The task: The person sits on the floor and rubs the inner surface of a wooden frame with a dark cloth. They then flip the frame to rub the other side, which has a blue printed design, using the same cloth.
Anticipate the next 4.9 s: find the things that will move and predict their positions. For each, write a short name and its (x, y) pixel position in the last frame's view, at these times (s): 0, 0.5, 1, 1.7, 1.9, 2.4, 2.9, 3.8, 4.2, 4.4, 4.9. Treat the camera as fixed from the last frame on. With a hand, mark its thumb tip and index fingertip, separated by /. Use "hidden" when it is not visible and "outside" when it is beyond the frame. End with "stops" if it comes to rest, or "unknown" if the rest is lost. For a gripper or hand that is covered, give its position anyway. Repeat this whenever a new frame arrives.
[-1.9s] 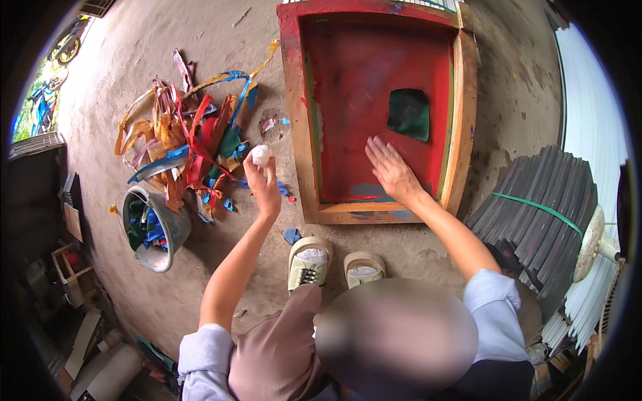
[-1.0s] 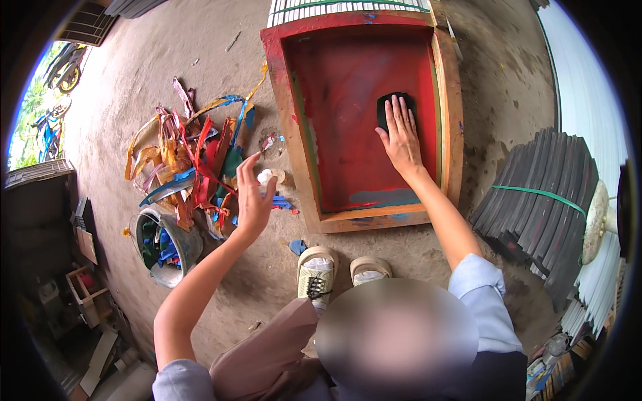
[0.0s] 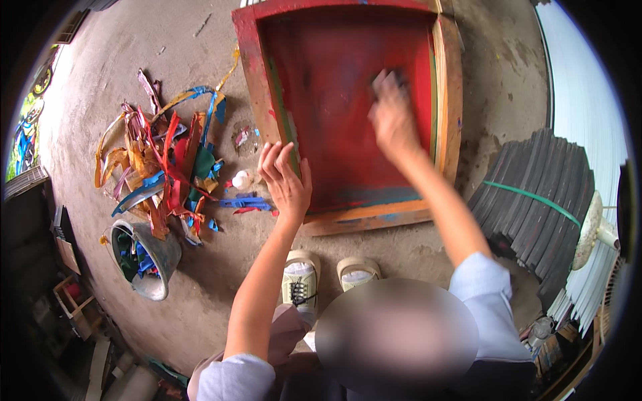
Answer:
dark green cloth: (389, 84) (346, 165) (374, 97) (388, 172) (390, 135) (375, 167) (400, 119) (411, 48) (415, 57) (378, 138) (394, 146)
left hand: (301, 160)/(289, 142) (302, 162)/(289, 145) (300, 163)/(289, 145) (296, 166)/(288, 150) (297, 163)/(290, 147) (296, 163)/(291, 149) (297, 162)/(293, 149) (300, 164)/(301, 153) stops
right hand: (374, 109)/(376, 81) (357, 181)/(339, 171) (380, 118)/(368, 97) (392, 179)/(383, 154) (379, 168)/(378, 142) (385, 182)/(371, 161) (395, 133)/(397, 106) (395, 61)/(407, 41) (400, 84)/(401, 60) (381, 153)/(372, 132) (396, 163)/(388, 139)

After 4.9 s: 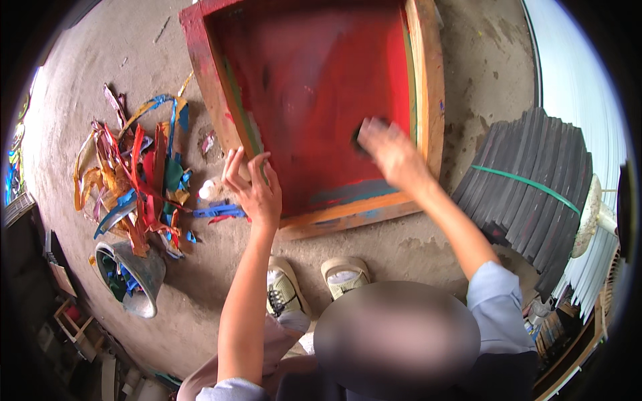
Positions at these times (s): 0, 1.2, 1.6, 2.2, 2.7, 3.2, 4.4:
dark green cloth: (371, 136) (388, 134) (341, 165) (326, 179) (345, 178) (381, 149) (367, 58)
right hand: (375, 154)/(364, 129) (384, 146)/(381, 134) (356, 165)/(352, 165) (338, 179)/(334, 178) (351, 177)/(347, 176) (378, 155)/(378, 155) (372, 66)/(375, 64)

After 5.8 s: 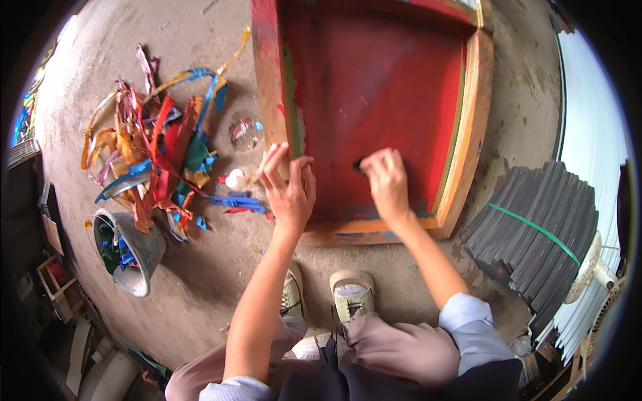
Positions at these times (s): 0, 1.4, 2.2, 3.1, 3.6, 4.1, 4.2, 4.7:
dark green cloth: (362, 164) (375, 97) (358, 108) (426, 70) (429, 64) (431, 72) (445, 54) (428, 51)
right hand: (371, 163)/(370, 162) (382, 102)/(380, 101) (365, 117)/(362, 115) (405, 80)/(437, 57) (396, 82)/(426, 55) (385, 94)/(416, 65) (388, 72)/(426, 48) (385, 79)/(413, 50)

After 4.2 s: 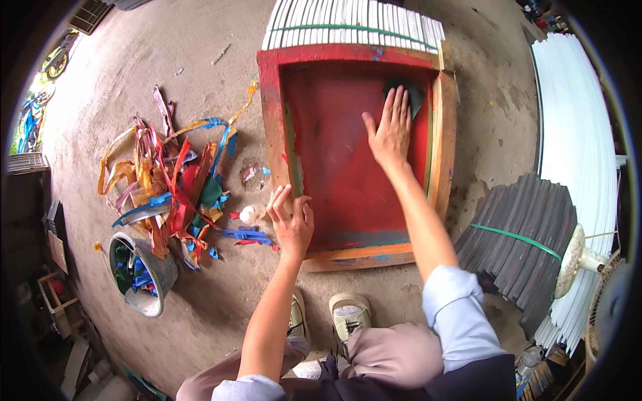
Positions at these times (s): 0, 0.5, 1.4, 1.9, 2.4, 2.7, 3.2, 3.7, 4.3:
dark green cloth: (403, 98) (389, 99) (315, 192) (300, 175) (300, 117) (392, 92) (395, 86) (396, 90) (405, 99)
right hand: (358, 121)/(387, 95) (356, 127)/(377, 99) (319, 210)/(310, 183) (306, 194)/(294, 171) (301, 140)/(295, 116) (357, 111)/(372, 87) (370, 101)/(386, 79) (374, 116)/(381, 93) (386, 118)/(396, 97)

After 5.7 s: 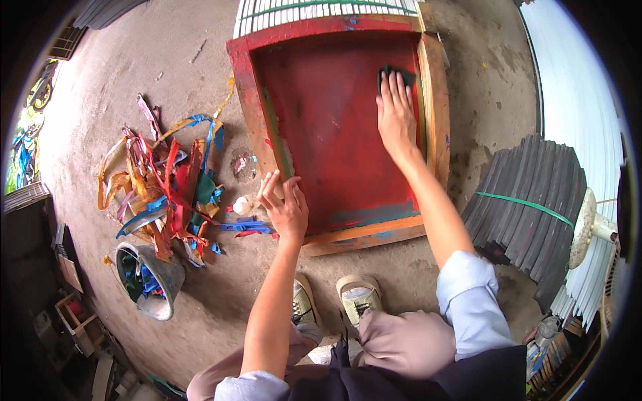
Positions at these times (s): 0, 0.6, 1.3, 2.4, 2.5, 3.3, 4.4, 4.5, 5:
dark green cloth: (396, 80) (398, 123) (361, 198) (373, 191) (366, 194) (393, 166) (337, 190) (347, 180) (249, 248)
left hand: (292, 186)/(294, 178) (291, 186)/(294, 179) (293, 185)/(296, 178) (294, 187)/(296, 181) (294, 187)/(296, 181) (294, 187)/(297, 181) (301, 189)/(298, 179) (303, 197)/(299, 185) (245, 288)/(220, 240)
right hand: (377, 102)/(383, 78) (375, 150)/(384, 124) (369, 210)/(358, 200) (377, 189)/(375, 184) (369, 199)/(367, 193) (390, 170)/(391, 164) (339, 183)/(336, 178) (346, 171)/(342, 166) (267, 223)/(241, 209)

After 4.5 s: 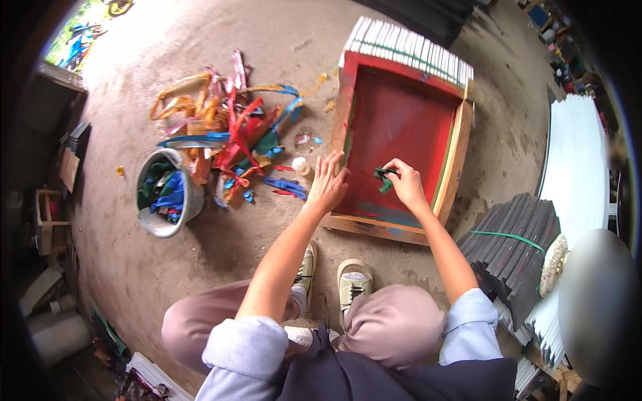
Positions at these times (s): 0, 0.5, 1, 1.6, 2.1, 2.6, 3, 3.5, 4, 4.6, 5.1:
dark green cloth: (385, 178) (354, 154) (322, 193) (332, 212) stops
gray bucket of rags: (167, 192) (167, 192) (167, 192) (167, 192) (169, 189) (188, 207) (178, 212) stops
blue cloth: (170, 195) (170, 195) (170, 195) (170, 195) (170, 195) (196, 211) (180, 211) (212, 197) (222, 194) (185, 183) (204, 212)
blue utility knife: (286, 186) (286, 186) (286, 186) (286, 186) (286, 186) (286, 186) (286, 186) (286, 186) (280, 184) (284, 149) (251, 174)
left hand: (344, 183)/(346, 171) (311, 196)/(305, 159) (320, 191)/(313, 185) (256, 207)/(256, 202) (199, 222)/(191, 213) (224, 242)/(215, 232) (180, 217)/(169, 201) (196, 187)/(198, 184) (213, 195)/(210, 188) (167, 186)/(172, 158) (159, 214)/(176, 170)
right hand: (386, 172)/(385, 167) (368, 144)/(358, 130) (336, 183)/(335, 176) (333, 154)/(330, 154) (217, 206)/(217, 203) (216, 204)/(210, 195) (191, 191)/(192, 184) (212, 168)/(215, 160) (289, 188)/(286, 175) (281, 145)/(285, 145) (245, 127)/(240, 132)

